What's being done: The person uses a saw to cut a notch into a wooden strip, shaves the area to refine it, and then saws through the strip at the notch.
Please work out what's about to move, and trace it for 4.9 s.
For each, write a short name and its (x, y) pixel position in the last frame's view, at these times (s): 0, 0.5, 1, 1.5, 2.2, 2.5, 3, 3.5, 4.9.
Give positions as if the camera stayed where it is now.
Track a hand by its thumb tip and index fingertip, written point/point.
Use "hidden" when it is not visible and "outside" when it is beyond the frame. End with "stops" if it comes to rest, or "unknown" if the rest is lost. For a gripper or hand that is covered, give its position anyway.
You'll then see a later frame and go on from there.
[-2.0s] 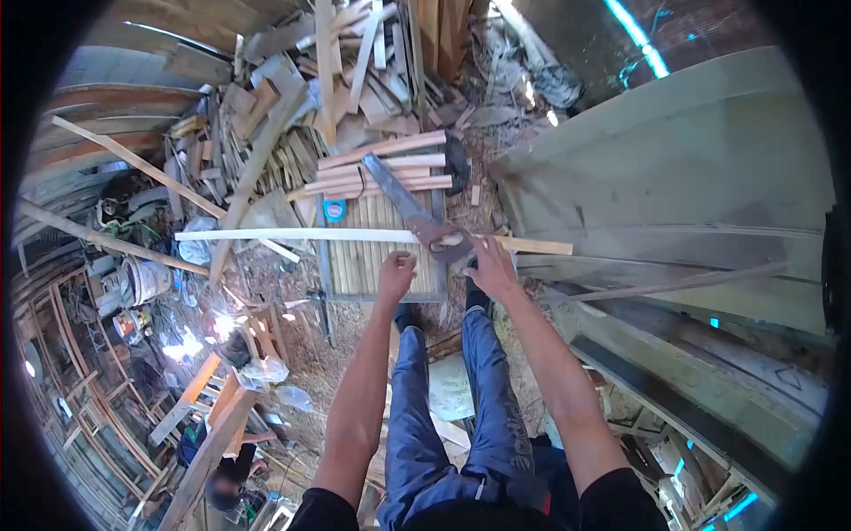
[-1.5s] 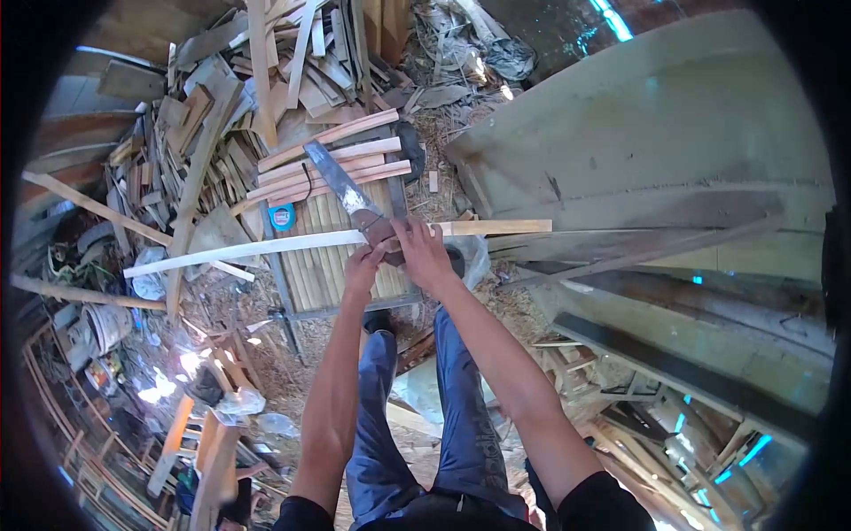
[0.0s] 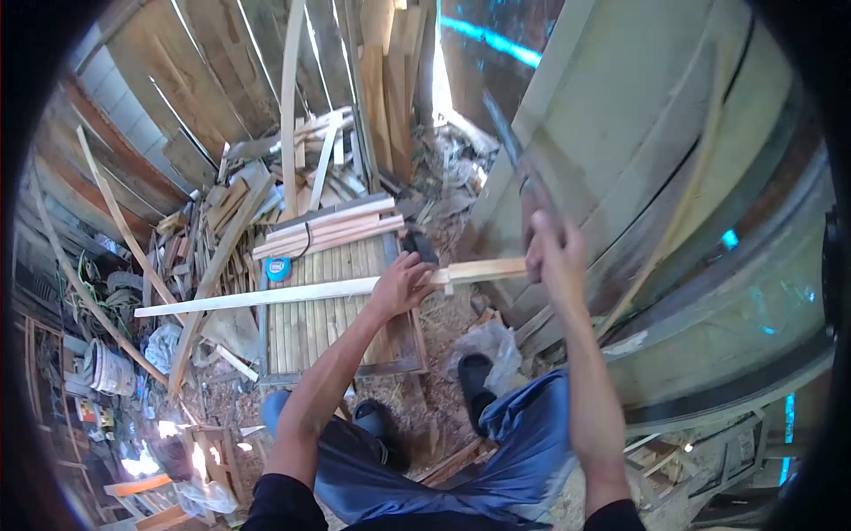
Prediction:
hand saw: (524, 173) (518, 304) (566, 234) (574, 236) (559, 241) (543, 236) (545, 242) (539, 233) (523, 217)
long pale wooden strip: (332, 288) (331, 332) (357, 336) (389, 340) (380, 341) (354, 331) (364, 328) (364, 329) (368, 309)
short wooden piece: (488, 268) (507, 274) (493, 270) (505, 282) (500, 283) (476, 277) (480, 280) (477, 279) (472, 257)
left hand: (437, 289)/(435, 270) (439, 300)/(436, 283) (432, 302)/(425, 285) (455, 312)/(448, 277) (455, 309)/(449, 288) (429, 302)/(424, 285) (431, 301)/(427, 283) (430, 302)/(426, 284) (425, 283)/(420, 267)
right hand: (544, 215)/(537, 236) (545, 353)/(542, 356) (557, 261)/(565, 260) (572, 276)/(581, 275) (564, 283)/(572, 279) (542, 276)/(549, 275) (542, 277)/(551, 276) (535, 274)/(546, 273) (529, 249)/(536, 245)

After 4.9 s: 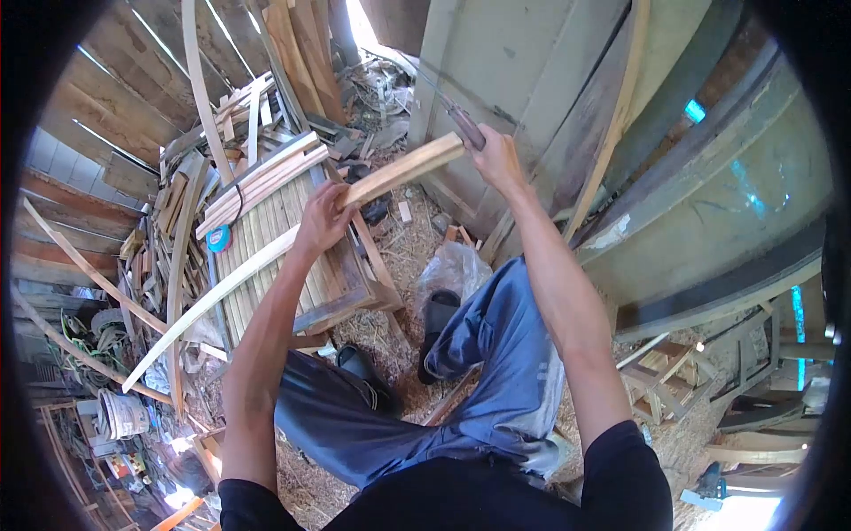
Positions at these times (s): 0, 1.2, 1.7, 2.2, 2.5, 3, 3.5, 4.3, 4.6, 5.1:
hand saw: (452, 110) (449, 116) (461, 112) (456, 101) (359, 209) (356, 231) (365, 237) (363, 245) (362, 241) (376, 270)
long pale wooden strip: (286, 243) (263, 256) (270, 251) (264, 256) (265, 256) (269, 254) (278, 249) stops
left hand: (357, 205)/(348, 190) (344, 222)/(331, 202) (355, 213)/(342, 197) (353, 211)/(344, 194) (343, 203)/(340, 199) (351, 198)/(343, 198) (349, 199)/(343, 199) (352, 198)/(340, 196) (355, 198)/(343, 195) (356, 198)/(347, 192)
right hand: (467, 142)/(473, 137) (466, 148)/(473, 141) (474, 144)/(483, 139) (466, 147)/(480, 154) (403, 252)/(409, 272) (384, 274)/(397, 283) (383, 283)/(394, 289) (382, 280)/(396, 293) (384, 283)/(395, 299) (401, 316)/(413, 340)

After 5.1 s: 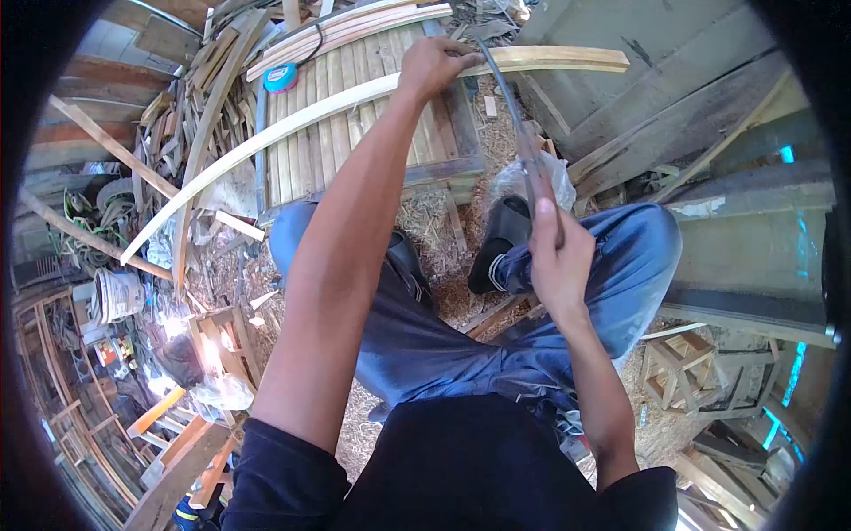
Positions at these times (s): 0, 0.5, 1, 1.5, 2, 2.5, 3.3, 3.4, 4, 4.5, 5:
hand saw: (521, 139) (529, 138) (523, 138) (526, 138) (512, 87) (522, 126) (531, 125) (532, 129) (515, 98) (508, 81) (512, 96)
left hand: (485, 62)/(468, 56) (484, 60)/(466, 57) (479, 62)/(461, 59) (477, 61)/(464, 60) (480, 76)/(473, 56) (474, 78)/(466, 59) (477, 81)/(468, 59) stops
right hand: (543, 201)/(537, 236) (553, 207)/(542, 227) (542, 199)/(532, 216) (548, 216)/(536, 230) (534, 135)/(527, 160) (546, 205)/(535, 234) (548, 170)/(535, 191) (555, 205)/(539, 218) (527, 139)/(522, 158) (531, 131)/(525, 164) (526, 135)/(518, 151)

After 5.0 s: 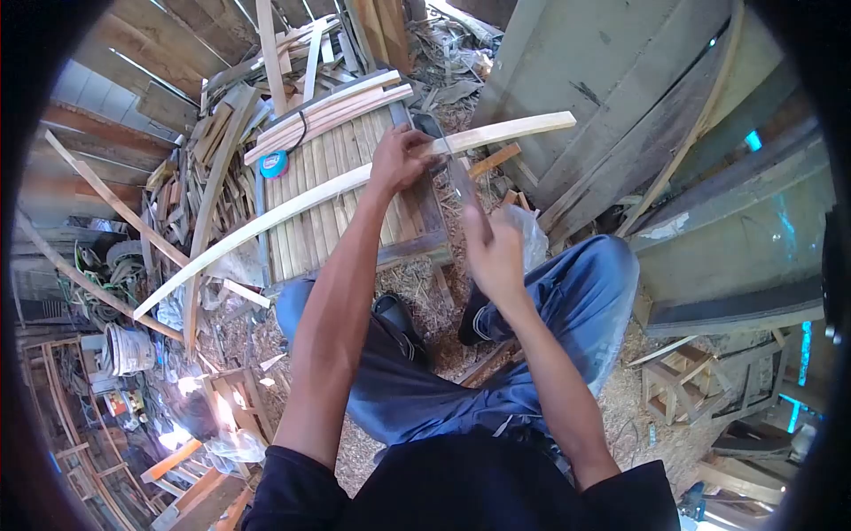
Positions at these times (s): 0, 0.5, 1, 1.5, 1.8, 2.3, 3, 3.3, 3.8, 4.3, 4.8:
hand saw: (459, 177) (471, 208) (464, 180) (470, 207) (466, 186) (450, 158) (448, 148) (468, 135) (476, 131) (518, 146) (516, 158)
long pale wooden strip: (343, 183) (347, 181) (346, 184) (337, 190) (334, 196) (320, 214) (320, 196) (341, 190) (353, 185) (360, 184) (364, 190)
left hand: (440, 160)/(427, 142) (442, 160)/(431, 142) (440, 162)/(425, 143) (437, 161)/(427, 145) (435, 156)/(425, 139) (442, 174)/(431, 154) (439, 171)/(436, 148) (461, 161)/(454, 140) (464, 159)/(453, 143) (473, 155)/(454, 141) (468, 164)/(459, 150)
right hand: (471, 211)/(471, 222) (491, 259)/(491, 284) (482, 224)/(484, 252) (486, 250)/(490, 269) (487, 231)/(488, 258) (468, 190)/(473, 221) (477, 186)/(474, 223) (495, 189)/(495, 212) (499, 141)/(496, 177) (547, 187)/(537, 220) (542, 205)/(534, 239)

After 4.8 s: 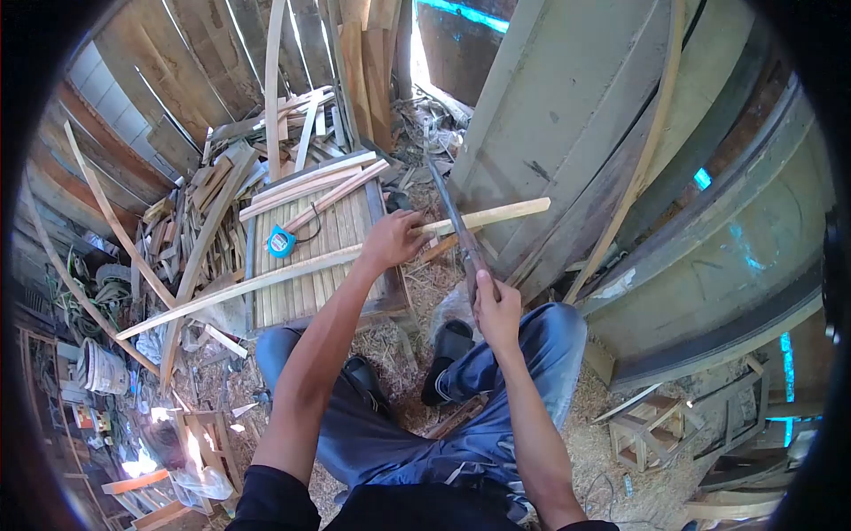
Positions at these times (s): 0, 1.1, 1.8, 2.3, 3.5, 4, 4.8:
hand saw: (461, 232) (449, 258) (444, 276) (440, 263) (444, 280) (452, 276) (453, 285)
right hand: (482, 272)/(478, 302) (454, 288)/(458, 305) (451, 324)/(456, 338) (445, 305)/(451, 320) (447, 318)/(448, 330) (460, 318)/(458, 336) (466, 332)/(461, 354)

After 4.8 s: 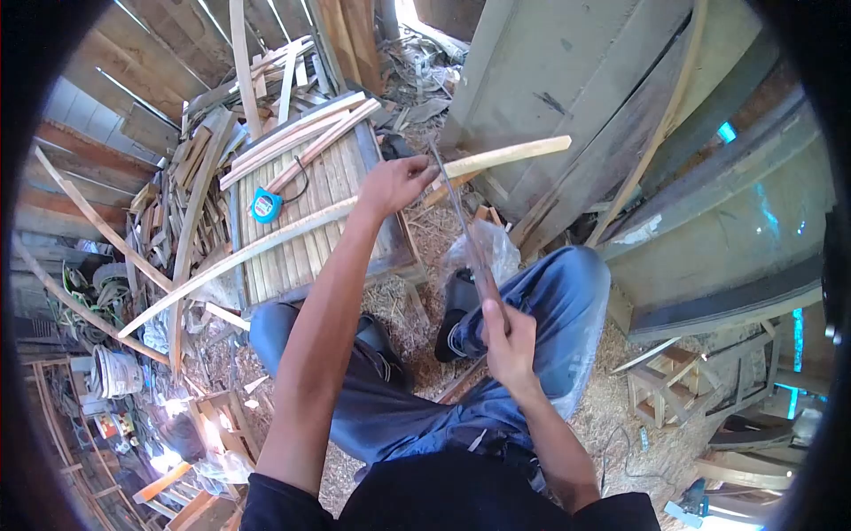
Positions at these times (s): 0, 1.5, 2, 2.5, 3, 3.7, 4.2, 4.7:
hand saw: (467, 236) (457, 188) (456, 208) (462, 220) (468, 217) (473, 228) (487, 217) (466, 193)
long pale wooden strip: (338, 210) (316, 216) (321, 215) (322, 219) (324, 228) (332, 218) (340, 215) (344, 215)
left hand: (437, 170)/(422, 175) (431, 188)/(426, 170) (433, 190)/(424, 170) (430, 190)/(423, 172) (429, 189)/(420, 168) (430, 193)/(423, 173) (435, 191)/(422, 174) (444, 190)/(423, 175)
right hand: (486, 292)/(480, 316) (488, 240)/(489, 272) (481, 262)/(482, 297) (494, 286)/(488, 319) (498, 270)/(505, 299) (510, 292)/(506, 327) (524, 298)/(525, 320) (481, 241)/(477, 264)

